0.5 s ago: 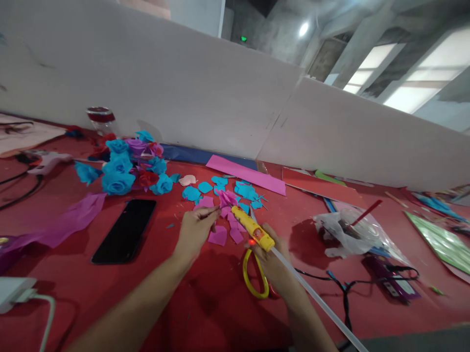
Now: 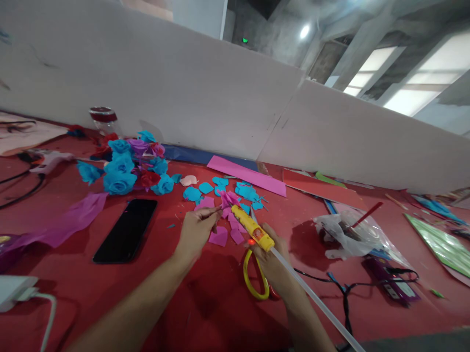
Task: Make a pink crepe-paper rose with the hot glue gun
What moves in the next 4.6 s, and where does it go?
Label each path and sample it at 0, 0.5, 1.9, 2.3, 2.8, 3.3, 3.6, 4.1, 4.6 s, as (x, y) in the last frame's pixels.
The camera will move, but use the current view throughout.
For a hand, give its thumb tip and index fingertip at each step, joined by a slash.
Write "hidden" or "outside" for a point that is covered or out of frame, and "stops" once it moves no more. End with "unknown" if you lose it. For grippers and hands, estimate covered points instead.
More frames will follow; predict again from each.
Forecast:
pink crepe-paper rose: (229, 200) (228, 201) (228, 200) (228, 199) (229, 199) (222, 204) (218, 210) (225, 219) (231, 223)
yellow hot glue gun: hidden (253, 233) (253, 234) (258, 238) (251, 232) (279, 224) (275, 225) (284, 227) (300, 228)
left hand: (223, 211)/(224, 221) (222, 211)/(223, 219) (222, 212)/(225, 213) (224, 211)/(224, 208) (224, 212)/(226, 208) (220, 212)/(218, 209) (220, 213)/(217, 212) (230, 222)/(224, 218) (230, 225)/(229, 221)

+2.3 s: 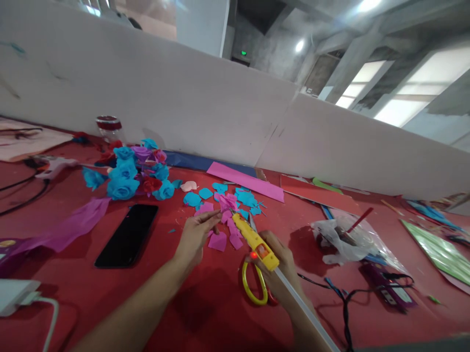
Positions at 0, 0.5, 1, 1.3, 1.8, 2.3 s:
pink crepe-paper rose: (228, 204) (229, 205) (222, 209) (218, 215) (225, 223) (230, 228)
yellow hot glue gun: (256, 242) (249, 236) (276, 229) (273, 231) (282, 232) (295, 233)
left hand: (223, 216)/(223, 213) (223, 217)/(225, 213) (220, 217)/(218, 214) (220, 218)/(217, 217) (229, 227)/(223, 223) (229, 230)/(228, 225)
right hand: (250, 250)/(255, 251) (245, 243)/(252, 243) (276, 240)/(277, 237) (287, 242)/(278, 230) (261, 209)/(252, 212) (258, 212)/(252, 217)

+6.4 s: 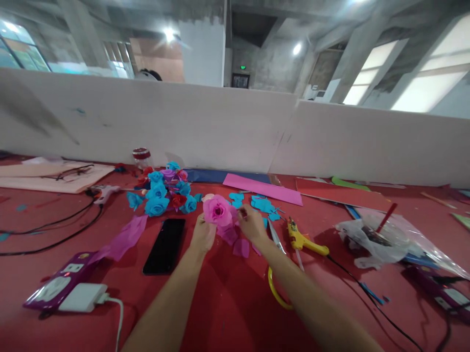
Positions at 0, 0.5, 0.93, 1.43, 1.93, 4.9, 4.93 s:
pink crepe-paper rose: hidden (238, 222) (240, 224) (243, 227) (236, 215) (226, 231) (226, 231)
yellow hot glue gun: (298, 238) (298, 238) (298, 238) (298, 238) (298, 238) (272, 278) (272, 278)
pink crepe-paper petal: (236, 215) (258, 221) (263, 220) (265, 221) (261, 221) (239, 271) (240, 271)
right hand: (240, 214)/(237, 214) (260, 218)/(260, 219) (265, 216)/(261, 223) (267, 215)/(262, 223) (267, 214)/(265, 224) (271, 291)/(258, 278) (271, 291)/(258, 278)

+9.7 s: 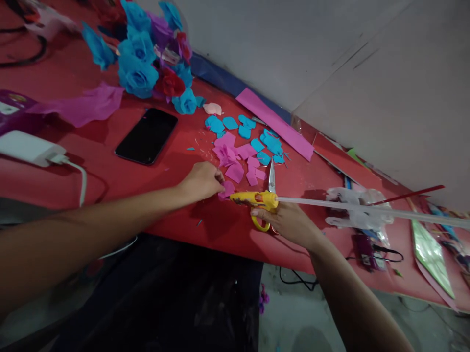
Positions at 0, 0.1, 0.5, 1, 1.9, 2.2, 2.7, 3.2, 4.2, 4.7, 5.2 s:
pink crepe-paper rose: (225, 150) (225, 150) (225, 150) (225, 149) (226, 150) (227, 148) (243, 127) (251, 133) hidden (248, 145) (261, 144)
yellow hot glue gun: (259, 200) (260, 200) (261, 200) (269, 201) (272, 201) (294, 188) (305, 181) (315, 182) stops
pink crepe-paper petal: (226, 191) (226, 190) (227, 191) (227, 191) (227, 191) (228, 190) (262, 145) (284, 144) (287, 143) (290, 142) (290, 140)
left hand: (221, 188)/(223, 187) (221, 188)/(223, 187) (223, 189)/(223, 187) (222, 188)/(222, 187) (222, 189)/(222, 187) (225, 188)/(224, 187) (257, 154)/(255, 154) (259, 156)/(251, 153) unknown
right hand: (255, 210)/(249, 207) (257, 210)/(250, 207) (256, 209)/(250, 207) (265, 208)/(256, 201) (265, 209)/(257, 204) (288, 196)/(285, 192) (296, 181)/(297, 161) (292, 146)/(283, 146) (293, 144)/(283, 148) (293, 143)/(284, 145) (291, 144)/(281, 145)

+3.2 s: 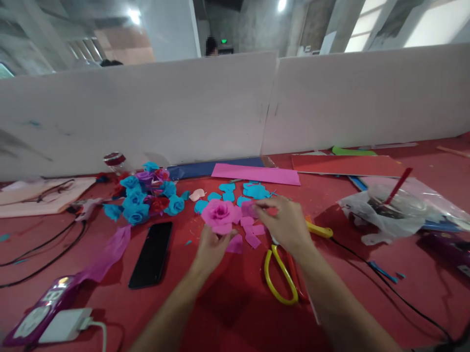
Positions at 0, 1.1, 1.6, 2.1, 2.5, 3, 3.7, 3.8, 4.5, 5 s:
pink crepe-paper rose: (220, 215) hidden (225, 221) (230, 222) (229, 222) (229, 215) (230, 216) (230, 218) (229, 226) (230, 225)
right hand: (254, 208)/(249, 210) (253, 208)/(249, 215) (251, 210)/(245, 214) (249, 211)/(243, 216) (255, 209)/(242, 210) (250, 218)/(241, 205) (242, 220)/(244, 218) (241, 221)/(242, 219) (238, 231)/(233, 234) (238, 229)/(240, 242)

